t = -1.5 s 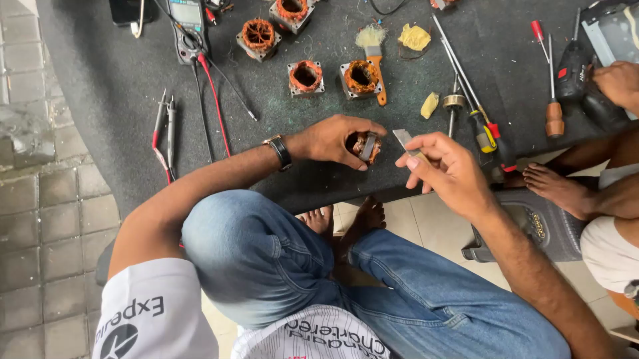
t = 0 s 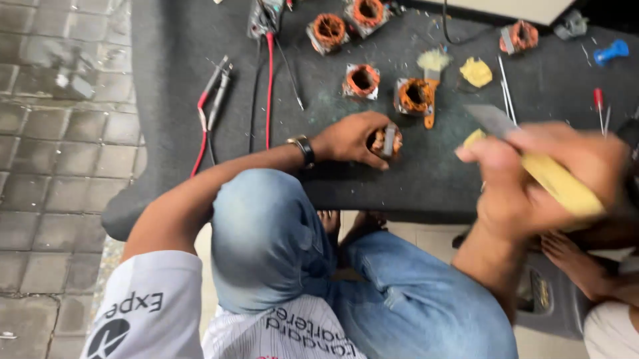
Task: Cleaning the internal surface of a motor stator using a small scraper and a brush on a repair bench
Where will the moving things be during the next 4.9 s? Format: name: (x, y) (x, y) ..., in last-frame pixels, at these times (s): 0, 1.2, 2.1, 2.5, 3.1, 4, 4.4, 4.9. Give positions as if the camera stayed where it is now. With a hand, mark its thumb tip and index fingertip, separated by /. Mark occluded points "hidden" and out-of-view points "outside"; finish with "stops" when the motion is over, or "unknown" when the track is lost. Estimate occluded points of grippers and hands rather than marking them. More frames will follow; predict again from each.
yellow-handled scraper knife: (534, 163) (426, 166) (421, 164) (412, 165) (396, 156) (400, 152) stops
left hand: (386, 168)/(393, 132) (393, 170)/(395, 131) (383, 167)/(404, 133) (379, 162)/(410, 134) (378, 160)/(401, 135) (375, 160)/(399, 130) stops
right hand: (497, 130)/(532, 137) (412, 153)/(404, 151) (412, 165)/(413, 138) (410, 169)/(397, 152) (400, 165)/(405, 167) (404, 161)/(412, 171) stops

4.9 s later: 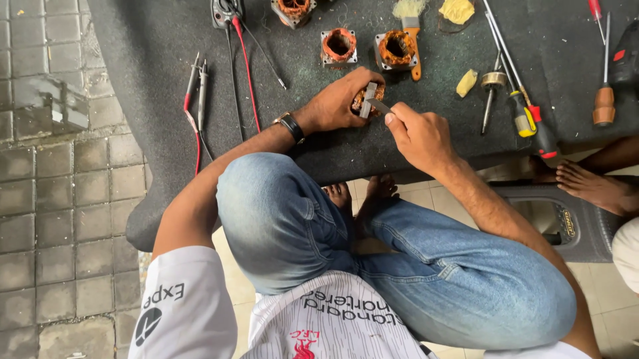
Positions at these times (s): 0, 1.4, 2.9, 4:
yellow-handled scraper knife: (384, 109) (379, 121) (384, 111) (379, 114)
right hand: (391, 117)/(401, 127) (385, 127)/(391, 134) (390, 121)/(396, 129) (390, 118)/(383, 122)

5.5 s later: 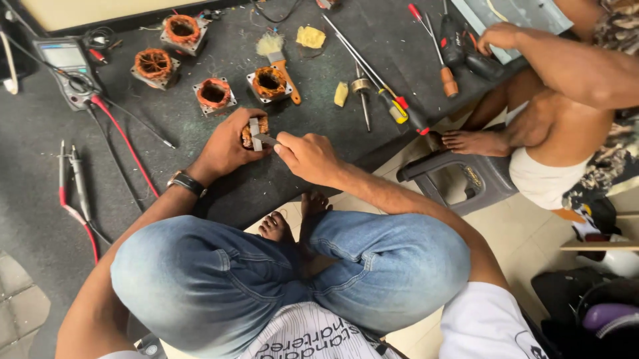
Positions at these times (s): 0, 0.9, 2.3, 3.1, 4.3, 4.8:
right hand: (278, 148)/(283, 150) (279, 150)/(288, 157) (281, 146)/(293, 154) (283, 144)/(292, 152) (277, 156)/(288, 162) (278, 155)/(291, 161)

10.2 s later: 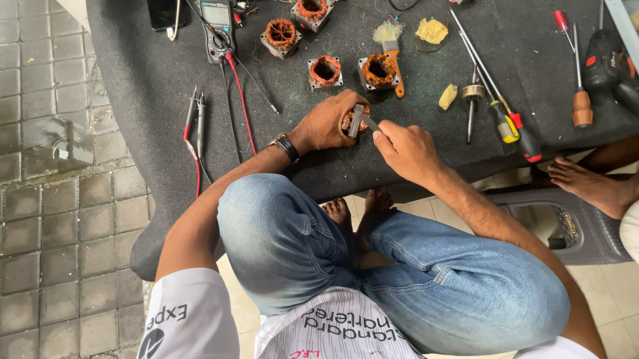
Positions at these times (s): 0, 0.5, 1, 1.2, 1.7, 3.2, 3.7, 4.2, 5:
yellow-handled scraper knife: (372, 125) (369, 129) (369, 126) (370, 128) (369, 128) (370, 125) (368, 127) (367, 135) (365, 137)

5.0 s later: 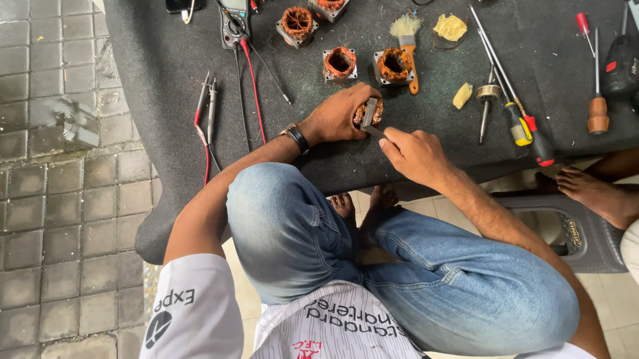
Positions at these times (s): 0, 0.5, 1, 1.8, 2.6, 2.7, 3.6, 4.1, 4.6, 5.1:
yellow-handled scraper knife: (377, 133) (382, 125) (381, 131) (382, 128) (377, 132) (385, 124) stops

